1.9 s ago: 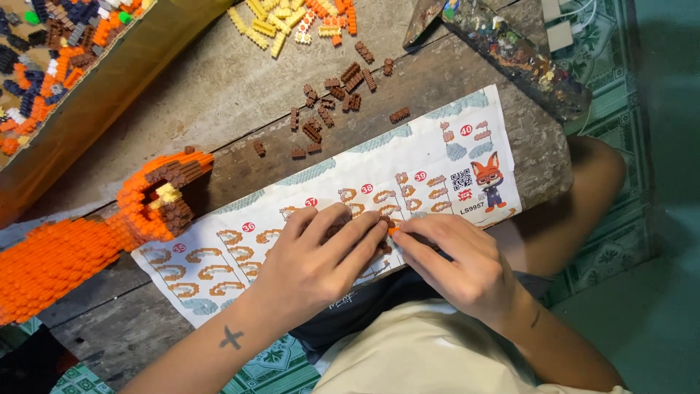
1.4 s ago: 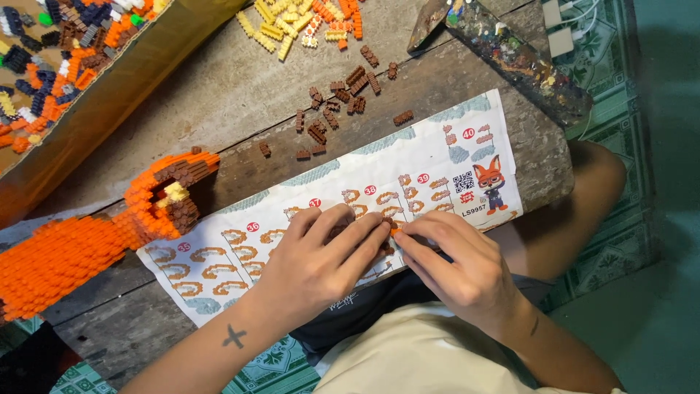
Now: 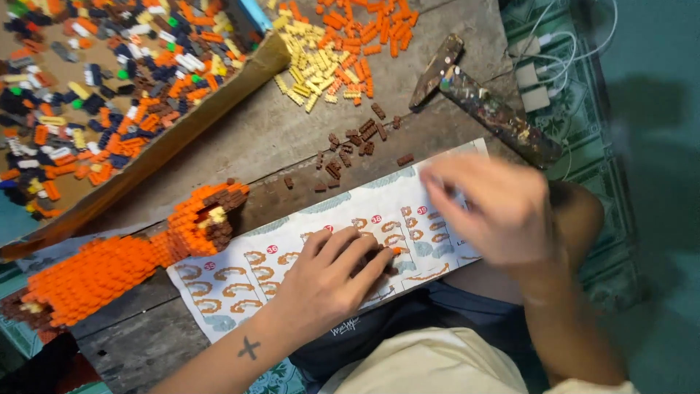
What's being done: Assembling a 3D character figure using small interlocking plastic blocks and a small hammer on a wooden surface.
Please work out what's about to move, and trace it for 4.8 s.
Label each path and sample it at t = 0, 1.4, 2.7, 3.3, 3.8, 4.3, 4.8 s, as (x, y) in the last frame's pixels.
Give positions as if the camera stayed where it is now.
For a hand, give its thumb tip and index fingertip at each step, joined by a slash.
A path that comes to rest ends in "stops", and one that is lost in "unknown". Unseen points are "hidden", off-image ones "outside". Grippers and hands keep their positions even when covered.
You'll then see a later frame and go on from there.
small orange block: (424, 174) (399, 248) hidden hidden hidden hidden hidden
small orange block: hidden hidden (409, 182) (427, 225) (402, 254) stops
right hand: (430, 179)/(429, 179) (406, 257)/(408, 253) (414, 190)/(409, 187) (430, 247)/(426, 230) (410, 271)/(408, 262) stops

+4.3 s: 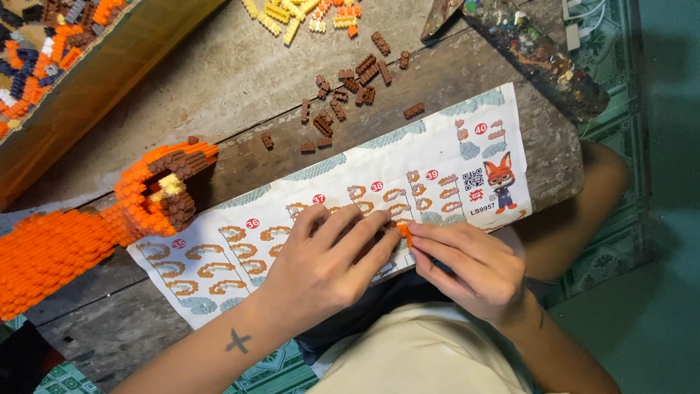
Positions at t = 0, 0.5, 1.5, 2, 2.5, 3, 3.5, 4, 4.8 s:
left hand: (386, 238)/(389, 232) (383, 239)/(390, 230) (386, 239)/(389, 231) (380, 241)/(391, 227) (377, 236)/(376, 231) (375, 237)/(374, 232) (383, 251)/(382, 232) (388, 249)/(382, 230) (385, 247)/(386, 227)

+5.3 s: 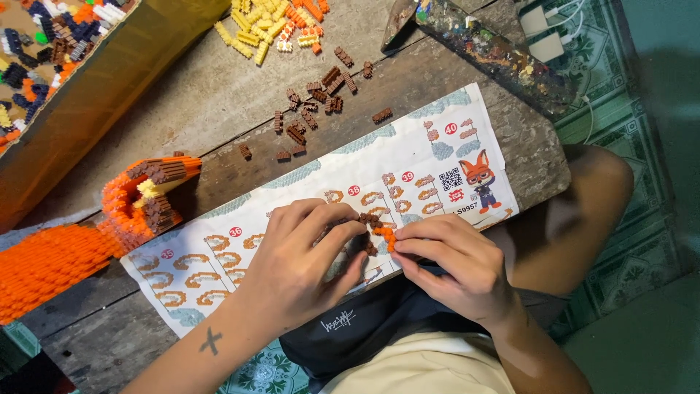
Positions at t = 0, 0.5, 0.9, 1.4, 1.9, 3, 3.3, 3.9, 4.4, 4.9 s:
small brown and orange block assembly: (376, 233) (378, 233) (378, 237) (377, 258) (380, 265) (374, 258) (372, 258) (370, 262) (344, 268) (358, 250)
left hand: (363, 249)/(361, 227) (365, 248)/(362, 228) (366, 249)/(366, 227) (369, 265)/(368, 252) (371, 271)/(373, 260) (369, 267)/(375, 256) (370, 268)/(373, 260) (370, 270)/(375, 258) (355, 268)/(361, 268) (357, 249)/(352, 237)
right hand: (396, 254)/(400, 248) (395, 255)/(401, 248) (386, 253)/(395, 227) (386, 257)/(391, 253) (381, 267)/(392, 260) (382, 263)/(390, 261) (380, 262)/(387, 260) (378, 265)/(382, 262) (407, 208)/(397, 190) outside

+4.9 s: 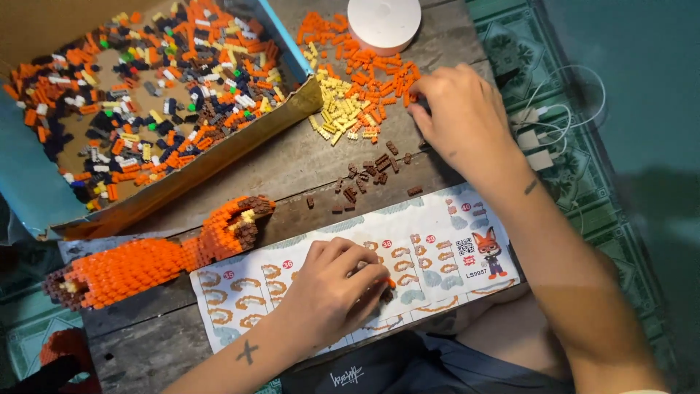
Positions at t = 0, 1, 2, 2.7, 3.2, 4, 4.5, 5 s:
small orange block: (412, 98) (444, 275) (406, 281) (402, 275) (401, 275) (405, 289) hidden hidden
left hand: (386, 288)/(384, 277) (399, 306)/(391, 278) (398, 305)/(390, 278) (398, 303)/(386, 279) (395, 297)/(382, 280) (394, 292)/(393, 283) stops
right hand: (413, 107)/(419, 95) (450, 276)/(447, 271) (415, 293)/(410, 285) (410, 294)/(405, 279) (411, 290)/(404, 283) (407, 293)/(411, 286) (404, 292)/(405, 284) (404, 300)/(409, 289)

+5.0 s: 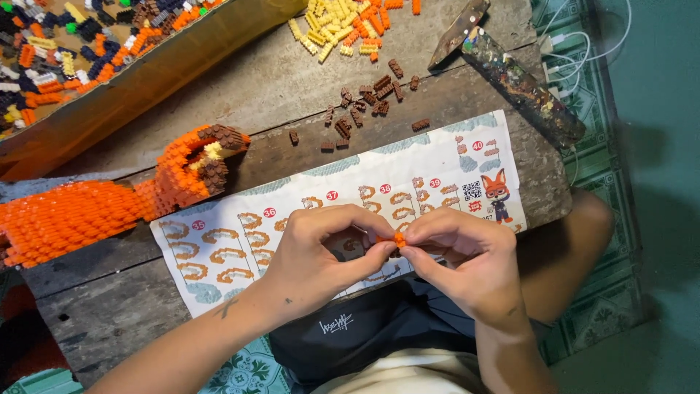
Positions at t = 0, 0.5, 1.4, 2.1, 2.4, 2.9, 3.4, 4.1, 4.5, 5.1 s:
small brown and orange block assembly: (397, 240) (396, 240) (390, 239) (387, 243) (388, 239) (390, 233) (391, 234) (391, 238) (387, 239) (475, 207)
left hand: (392, 248)/(392, 239) (392, 249)/(392, 240) (391, 246)/(391, 237) (393, 253)/(391, 241) (389, 244)/(385, 240) (393, 239)/(386, 233) (391, 238)/(383, 233) (389, 246)/(390, 239) (398, 255)/(393, 237) (238, 202)/(181, 108)
right hand: (403, 254)/(410, 242) (403, 251)/(408, 238) (404, 248)/(408, 235) (400, 251)/(404, 238) (399, 255)/(406, 232) (399, 249)/(406, 238) (397, 249)/(408, 242) (401, 247)/(404, 232) (402, 243)/(398, 229) (493, 220)/(495, 208)

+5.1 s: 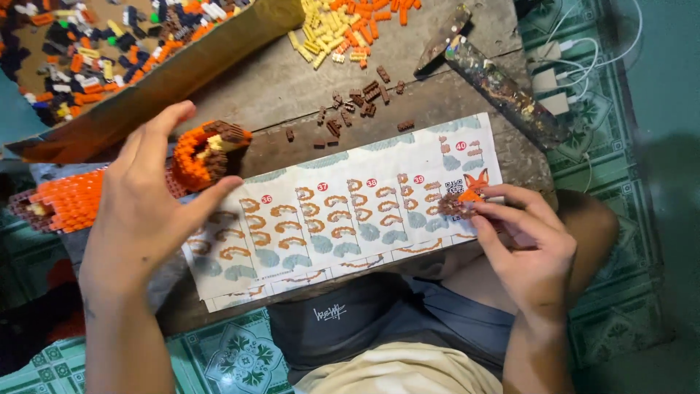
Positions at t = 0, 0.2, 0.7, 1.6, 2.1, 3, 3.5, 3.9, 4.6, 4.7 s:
large orange block figure with brown tips: (131, 188) (135, 184) (189, 227) (269, 207) (270, 205) (265, 200) stops
left hand: (240, 188)/(194, 106) (233, 180)/(201, 113) (276, 249)/(318, 184) (346, 238)/(355, 190) (356, 243)/(365, 185) (354, 222)/(353, 163) (349, 222)/(349, 172) (347, 219)/(350, 177) (341, 218)/(350, 183) (346, 222)/(350, 184)
right hand: (475, 216)/(476, 204) (469, 216)/(468, 204) (454, 221)/(458, 221) (448, 224)/(441, 196) (451, 225)/(449, 199) (450, 222)/(460, 199) (451, 220)/(461, 202) (455, 219)/(450, 211) stops

